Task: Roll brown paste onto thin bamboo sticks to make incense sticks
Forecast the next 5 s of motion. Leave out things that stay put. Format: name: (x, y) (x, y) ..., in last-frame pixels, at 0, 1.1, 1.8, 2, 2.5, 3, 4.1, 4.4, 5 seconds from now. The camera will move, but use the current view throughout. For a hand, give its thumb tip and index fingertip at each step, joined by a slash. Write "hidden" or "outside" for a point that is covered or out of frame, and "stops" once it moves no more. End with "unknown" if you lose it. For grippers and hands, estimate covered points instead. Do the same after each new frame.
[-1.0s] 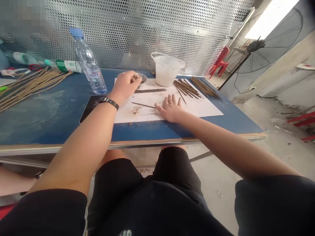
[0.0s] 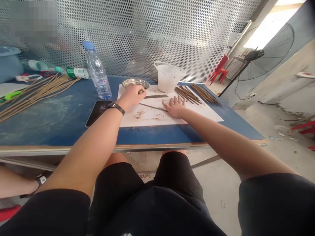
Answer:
thin paste-coated incense stick: (159, 109) (159, 112) (161, 113) (162, 111) (161, 111) (163, 110) (162, 112) stops
left hand: (146, 94)/(144, 97) (147, 99)/(144, 101) (146, 100)/(144, 101) stops
right hand: (161, 104)/(165, 98) (164, 110)/(169, 103) (168, 122)/(175, 110) (159, 122)/(167, 111) (165, 121)/(173, 112) (167, 122)/(174, 113) (169, 119)/(174, 111) (171, 127)/(175, 115) (174, 124)/(178, 113)

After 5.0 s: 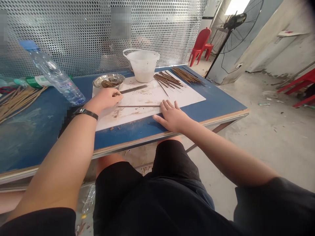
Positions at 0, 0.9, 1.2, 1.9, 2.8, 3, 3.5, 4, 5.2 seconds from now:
thin paste-coated incense stick: (143, 106) (146, 104) (149, 103) (145, 101) (144, 101) (144, 102) stops
lump of brown paste: (116, 94) (116, 95) (124, 96) (160, 100) (161, 98) (162, 98) (162, 99) (161, 98) (161, 96)
left hand: (123, 99)/(121, 99) (126, 100)/(122, 100) (131, 99)/(129, 98) (165, 102)/(163, 105) (167, 100)/(167, 102) (168, 100)/(167, 103) (165, 101)/(166, 103) (165, 99)/(164, 103) (165, 97)/(163, 102)
right hand: (152, 115)/(159, 103) (169, 101)/(170, 102) (169, 103)/(169, 105) (169, 101)/(169, 99) (171, 100)/(170, 100) stops

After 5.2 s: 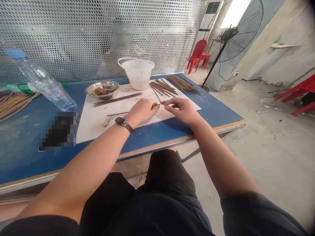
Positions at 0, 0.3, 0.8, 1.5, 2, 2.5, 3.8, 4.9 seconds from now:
lump of brown paste: (154, 106) (154, 105) (154, 104) (154, 107) hidden hidden (94, 99) (107, 107)
small bit of brown paste: hidden hidden hidden (175, 101) (133, 82) (113, 71) hidden hidden
left hand: (158, 106)/(156, 111) (158, 105)/(159, 107) (157, 105)/(159, 106) (158, 109)/(158, 110) (156, 110)/(158, 107) (152, 110)/(158, 108) (104, 98)/(101, 106) (115, 112)/(116, 113)
right hand: (163, 108)/(163, 108) (163, 107)/(164, 108) (163, 108)/(164, 108) (168, 102)/(168, 104) (125, 86)/(132, 90) (107, 78)/(114, 79) (117, 119)/(117, 117) (120, 112)/(121, 112)

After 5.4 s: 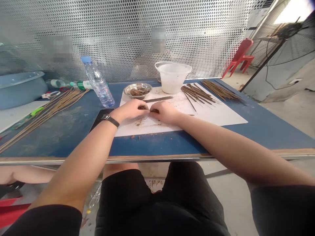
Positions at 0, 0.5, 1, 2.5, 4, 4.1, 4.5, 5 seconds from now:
left hand: (149, 113)/(147, 114) (149, 114)/(145, 115) (136, 109)/(132, 112) (128, 96)/(128, 99) (144, 110)/(145, 111) (144, 109)/(144, 110) (145, 108)/(145, 109) (145, 110)/(144, 112)
right hand: (151, 113)/(153, 117) (150, 114)/(153, 117) (150, 115)/(150, 116) (146, 128)/(151, 124) (147, 116)/(159, 105) (147, 117)/(159, 106) (149, 111)/(160, 102) (151, 110)/(157, 102)

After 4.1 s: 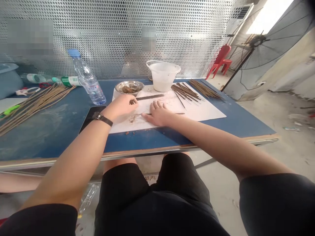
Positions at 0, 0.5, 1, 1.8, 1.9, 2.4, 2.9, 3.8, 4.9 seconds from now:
thin paste-coated incense stick: (159, 114) (159, 112) (162, 109) (159, 111) (163, 114) (160, 110) (163, 115) (163, 111) (166, 82)
lump of brown paste: (132, 102) (132, 102) (132, 104) (132, 104) (132, 104) (131, 104) (131, 104) (136, 107) hidden
left hand: (137, 106)/(137, 107) (138, 105)/(137, 106) (138, 107)/(137, 108) (137, 109)/(136, 110) (137, 109)/(136, 109) (137, 109)/(136, 109) (137, 109)/(136, 109) (142, 111)/(139, 114) (141, 102)/(137, 103)
right hand: (140, 113)/(151, 103) (142, 108)/(152, 99) (144, 107)/(149, 99) (151, 109)/(159, 101) (153, 114)/(162, 104) (155, 107)/(158, 100) (161, 116)/(167, 106) (188, 75)/(185, 72) (191, 71)/(191, 82)

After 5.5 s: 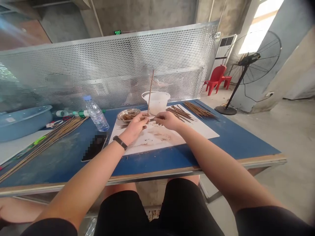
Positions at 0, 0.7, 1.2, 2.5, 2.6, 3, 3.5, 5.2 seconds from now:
thin paste-coated incense stick: (150, 94) (153, 97) (195, 81) (177, 112) (177, 111) (176, 110) (176, 110) hidden
thin paste-coated incense stick: (173, 122) (173, 122) (173, 122) (173, 122) (173, 122) (173, 122) (173, 122) (174, 115)
left hand: (151, 118)/(149, 118) (151, 116)/(150, 117) (147, 122)/(146, 122) (148, 124)/(147, 126) (148, 124)/(147, 126) (148, 125)/(147, 127) (149, 126)/(148, 129) (151, 130)/(150, 132)
right hand: (155, 120)/(156, 123) (149, 120)/(150, 124) (172, 103)/(174, 107) (173, 119)/(176, 118) (175, 118)/(178, 116) (170, 119)/(174, 119) (172, 119)/(173, 116) (180, 124)/(179, 120)

